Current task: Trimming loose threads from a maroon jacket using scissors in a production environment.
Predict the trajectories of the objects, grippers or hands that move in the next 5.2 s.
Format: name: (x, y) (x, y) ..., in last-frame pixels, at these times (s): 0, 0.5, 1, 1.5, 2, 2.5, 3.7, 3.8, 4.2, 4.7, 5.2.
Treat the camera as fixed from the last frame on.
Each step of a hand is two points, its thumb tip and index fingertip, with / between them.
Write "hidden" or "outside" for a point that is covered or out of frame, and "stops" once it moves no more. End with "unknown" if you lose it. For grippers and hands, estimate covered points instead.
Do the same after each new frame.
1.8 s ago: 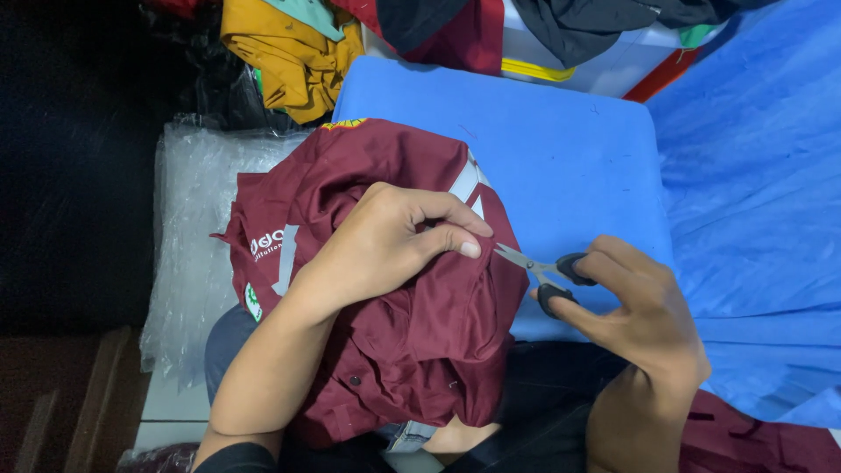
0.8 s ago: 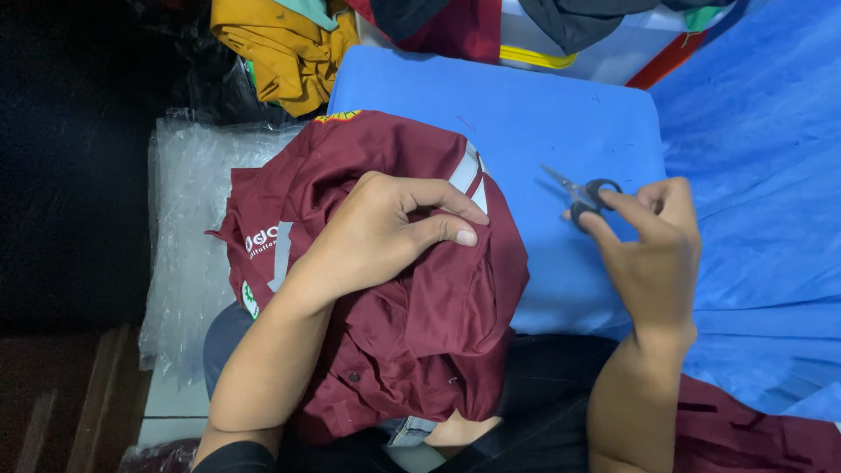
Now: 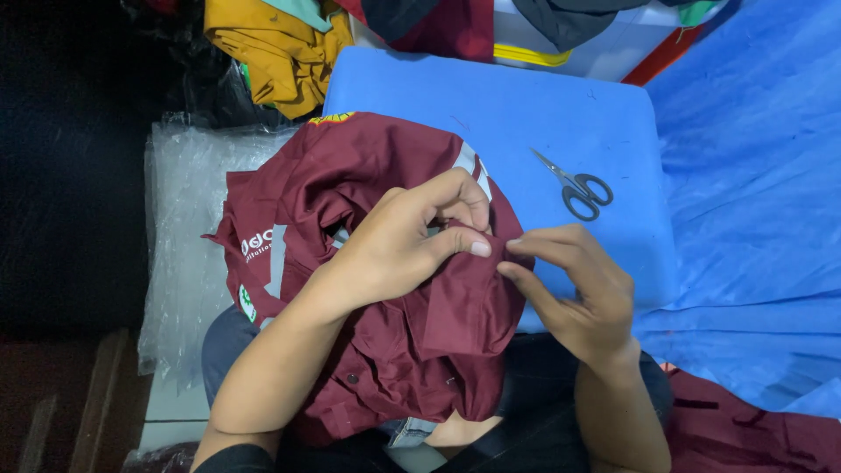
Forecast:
left hand: (491, 244)/(477, 229) (487, 249)/(505, 229) (488, 225)/(486, 237) (493, 226)/(497, 225) (483, 225)/(486, 204) (486, 236)/(490, 219) (486, 238)/(486, 239) (492, 242)/(487, 240) (484, 234)/(482, 229) (474, 197)/(463, 188) (487, 223)/(486, 211)
right hand: (501, 266)/(516, 248) (540, 222)/(538, 229) (595, 192)/(603, 172) (482, 284)/(510, 225) (493, 250)/(504, 245) (615, 194)/(617, 198) (505, 254)/(516, 255) (525, 245)/(517, 247) (506, 249)/(505, 244) (486, 271)/(501, 246) (546, 235)/(521, 240)

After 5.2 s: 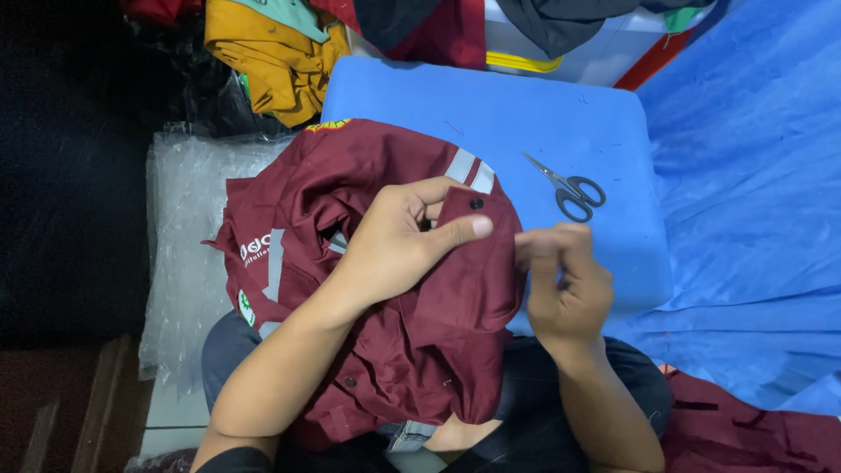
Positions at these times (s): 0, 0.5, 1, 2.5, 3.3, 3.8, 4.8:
left hand: (480, 225)/(479, 213) (477, 223)/(478, 224) (482, 226)/(482, 234) (482, 245)/(496, 224) (468, 230)/(478, 243) (508, 244)/(477, 199) (492, 239)/(497, 233)
right hand: (538, 236)/(515, 241) (503, 335)/(478, 304) (486, 278)/(497, 242) (498, 242)/(500, 232) (489, 252)/(501, 227) (501, 241)/(512, 245) (507, 229)/(511, 228)

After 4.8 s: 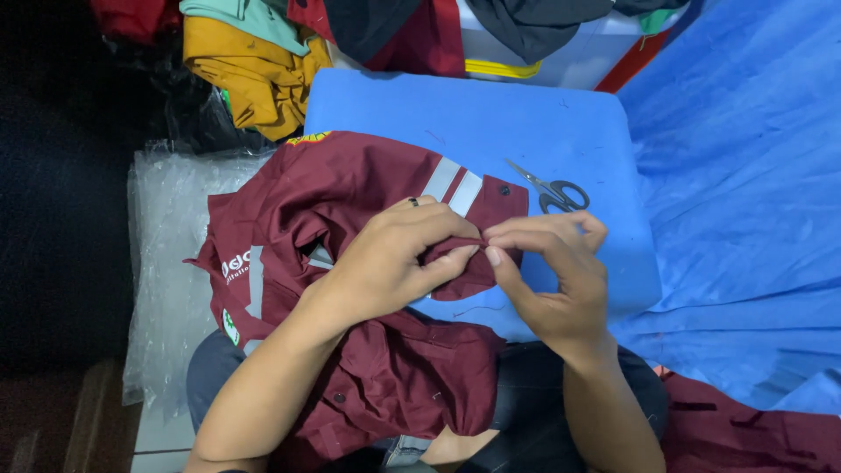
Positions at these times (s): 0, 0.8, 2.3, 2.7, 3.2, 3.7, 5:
small black-handled scissors: (547, 188) (547, 188) (547, 188) (545, 192) (554, 190) (541, 270) (521, 262)
left hand: (471, 249)/(476, 243) (469, 264)/(469, 254) (468, 238)/(463, 241) (482, 243)/(480, 240) (478, 262)/(466, 242) (435, 229)/(469, 249) (447, 228)/(455, 231)
right hand: (486, 239)/(489, 238) (490, 255)/(485, 252) (504, 299)/(507, 294) (554, 203)/(567, 193) (561, 216)/(573, 198) (554, 299)/(579, 285) (533, 284)/(558, 278)

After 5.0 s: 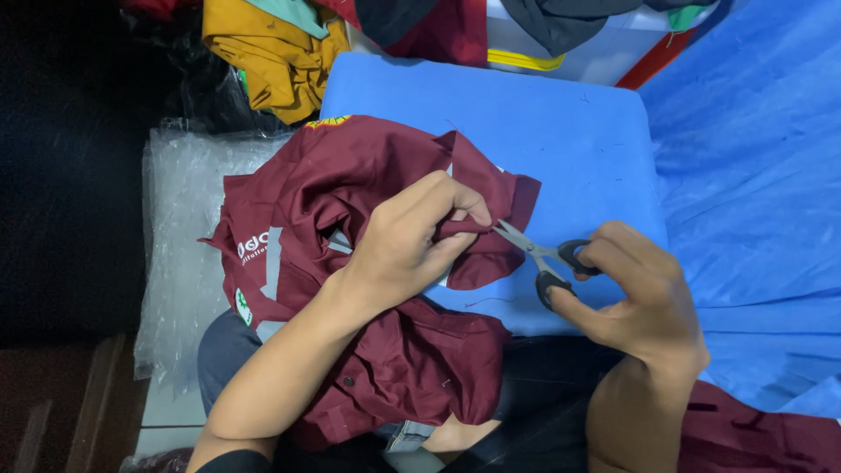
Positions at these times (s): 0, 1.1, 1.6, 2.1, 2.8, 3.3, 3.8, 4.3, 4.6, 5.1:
small black-handled scissors: (541, 255) (541, 245) (539, 239) (534, 237) (536, 237) (530, 260) (589, 192) (561, 239) (557, 233) (556, 233)
left hand: (471, 217)/(480, 220) (474, 217)/(486, 202) (486, 222)/(488, 205) (484, 221)/(486, 205) (483, 221)/(485, 205) (477, 216)/(481, 202) (475, 217)/(483, 205) (476, 228)/(489, 215) (478, 235)/(491, 220) (480, 237)/(492, 223)
right hand: (552, 277)/(578, 272) (547, 259)/(578, 259) (541, 248)/(577, 253) (532, 246)/(570, 248) (542, 245)/(571, 255) (542, 259)/(579, 275) (595, 205)/(611, 204) (570, 232)/(596, 233) (569, 222)/(595, 229) (563, 222)/(587, 226)

